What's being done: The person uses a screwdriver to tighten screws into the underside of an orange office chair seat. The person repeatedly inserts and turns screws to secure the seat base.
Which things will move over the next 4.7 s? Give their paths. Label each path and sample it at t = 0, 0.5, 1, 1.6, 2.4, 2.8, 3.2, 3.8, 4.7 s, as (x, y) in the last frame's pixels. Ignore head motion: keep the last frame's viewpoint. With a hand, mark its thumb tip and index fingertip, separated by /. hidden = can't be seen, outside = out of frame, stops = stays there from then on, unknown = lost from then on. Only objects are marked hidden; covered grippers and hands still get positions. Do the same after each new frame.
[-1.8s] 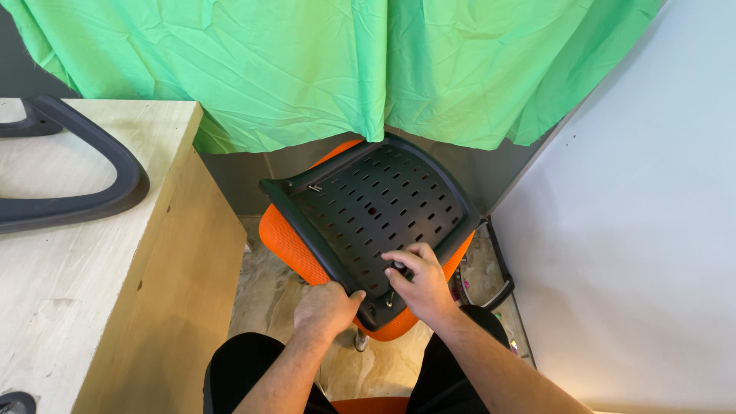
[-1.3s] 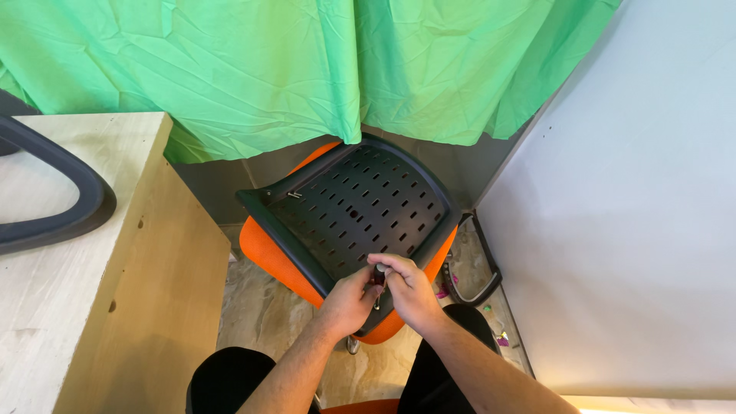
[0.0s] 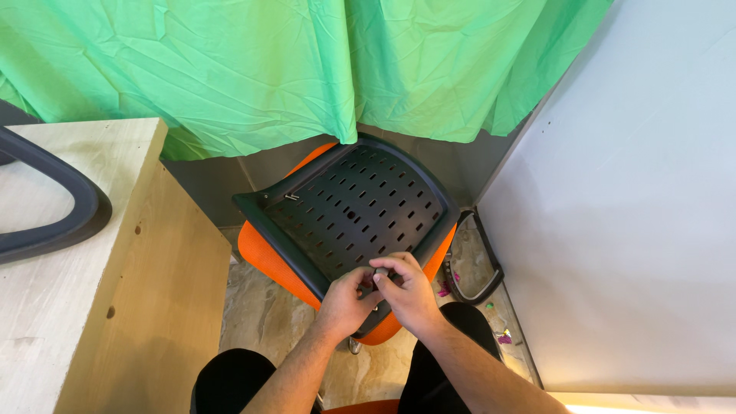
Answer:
right hand: (379, 276)/(372, 265) (380, 274)/(372, 263) (384, 272)/(376, 261) (380, 273)/(374, 264) (384, 270)/(377, 259) (388, 269)/(378, 258) (383, 273)/(376, 262) (380, 276)/(375, 263) (389, 268)/(384, 252)

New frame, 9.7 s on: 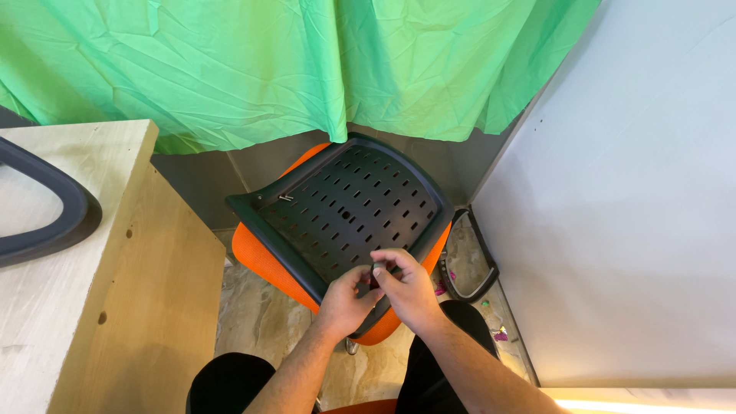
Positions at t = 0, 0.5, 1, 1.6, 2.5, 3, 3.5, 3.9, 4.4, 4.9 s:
screwdriver with dark red handle: (376, 275) (378, 275) (378, 277) (367, 285) (343, 289) (341, 287) (317, 278) (323, 280) (355, 290) (372, 289)
orange office chair: (339, 243) (339, 243) (339, 243) (339, 243) (339, 243) (339, 243) (339, 243) (339, 249) (342, 255) (351, 256)
left hand: (381, 290)/(376, 277) (381, 289)/(374, 277) (378, 290)/(378, 276) (354, 291)/(355, 271) (353, 292)/(345, 275) (352, 292)/(345, 274) (331, 281)/(321, 267) (341, 287)/(328, 279) (367, 305)/(358, 290) (368, 312)/(370, 290)
right hand: (378, 270)/(373, 258) (379, 271)/(371, 256) (378, 280)/(375, 261) (388, 296)/(388, 277) (385, 296)/(377, 284) (390, 287)/(383, 281) (376, 268)/(378, 264) (375, 277)/(368, 271) (369, 299)/(364, 280) (387, 297)/(386, 281)

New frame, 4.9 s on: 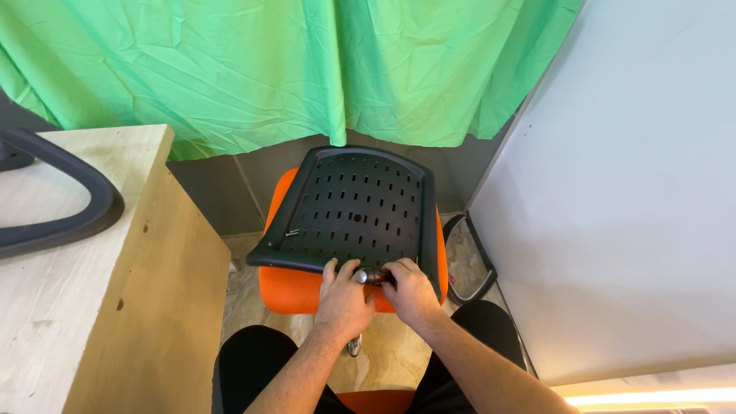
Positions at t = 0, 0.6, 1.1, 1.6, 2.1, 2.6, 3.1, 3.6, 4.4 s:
screwdriver with dark red handle: (371, 277) (422, 269) (347, 291) (318, 310) (332, 302) (374, 289) (413, 271) (400, 275) (408, 270)
black perforated plastic chair panel: (358, 217) (368, 220) (358, 223) (360, 224) (361, 221) (368, 218) (376, 215) (372, 209) (372, 209)
small metal screw: hidden hidden hidden hidden hidden hidden (358, 273) (362, 282) (369, 295)
left hand: (367, 298)/(369, 278) (409, 295)/(407, 265) (326, 294)/(315, 277) (311, 311)/(300, 284) (321, 309)/(316, 292) (372, 321)/(364, 301) (392, 315)/(392, 294) (377, 275)/(385, 269) (376, 295)/(372, 297)
right hand: (386, 284)/(384, 270) (433, 274)/(430, 254) (347, 292)/(336, 271) (321, 306)/(305, 288) (335, 300)/(323, 281) (377, 288)/(369, 266) (402, 272)/(400, 260) (387, 288)/(385, 278) (393, 282)/(395, 272)

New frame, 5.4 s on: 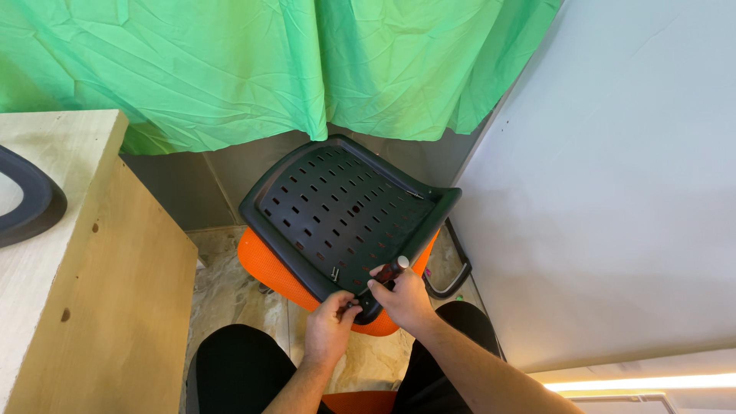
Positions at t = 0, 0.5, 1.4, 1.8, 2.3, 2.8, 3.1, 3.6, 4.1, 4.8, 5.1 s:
screwdriver with dark red handle: (390, 273) (394, 268) (388, 266) (394, 261) (399, 260) (396, 259) (397, 256) (403, 249) (392, 248) (380, 253) (379, 254)
right hand: (373, 283)/(375, 275) (375, 278)/(375, 271) (369, 278)/(369, 271) (376, 271)/(383, 262) (381, 270)/(386, 263) (376, 272)/(384, 257) (378, 270)/(387, 257) (383, 262)/(397, 237) (373, 265)/(400, 218) (366, 273)/(386, 226) (365, 275)/(384, 230)

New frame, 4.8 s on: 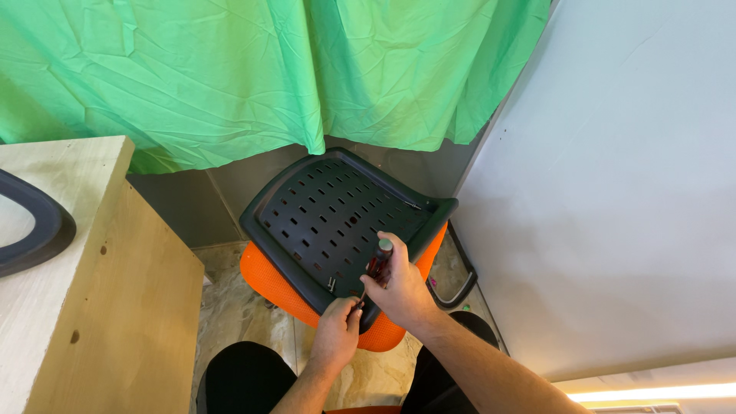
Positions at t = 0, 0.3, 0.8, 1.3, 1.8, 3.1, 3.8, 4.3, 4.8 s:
screwdriver with dark red handle: (378, 261) (377, 262) (366, 260) (358, 260) (361, 265) (360, 261) (356, 261) stops
left hand: (359, 310)/(358, 303) (359, 309)/(359, 303) (363, 310)/(359, 304) (362, 310)/(360, 306) (362, 309)/(360, 303) (362, 311)/(361, 308) (362, 309)/(355, 307) (366, 293)/(354, 274) (358, 284)/(359, 273)
right hand: (365, 281)/(383, 235) (364, 284)/(381, 239) (359, 274)/(365, 244) (357, 277)/(354, 238) (356, 274)/(348, 245) (355, 273)/(349, 242) (355, 271)/(346, 241) (352, 275)/(342, 247) (359, 268)/(348, 245)

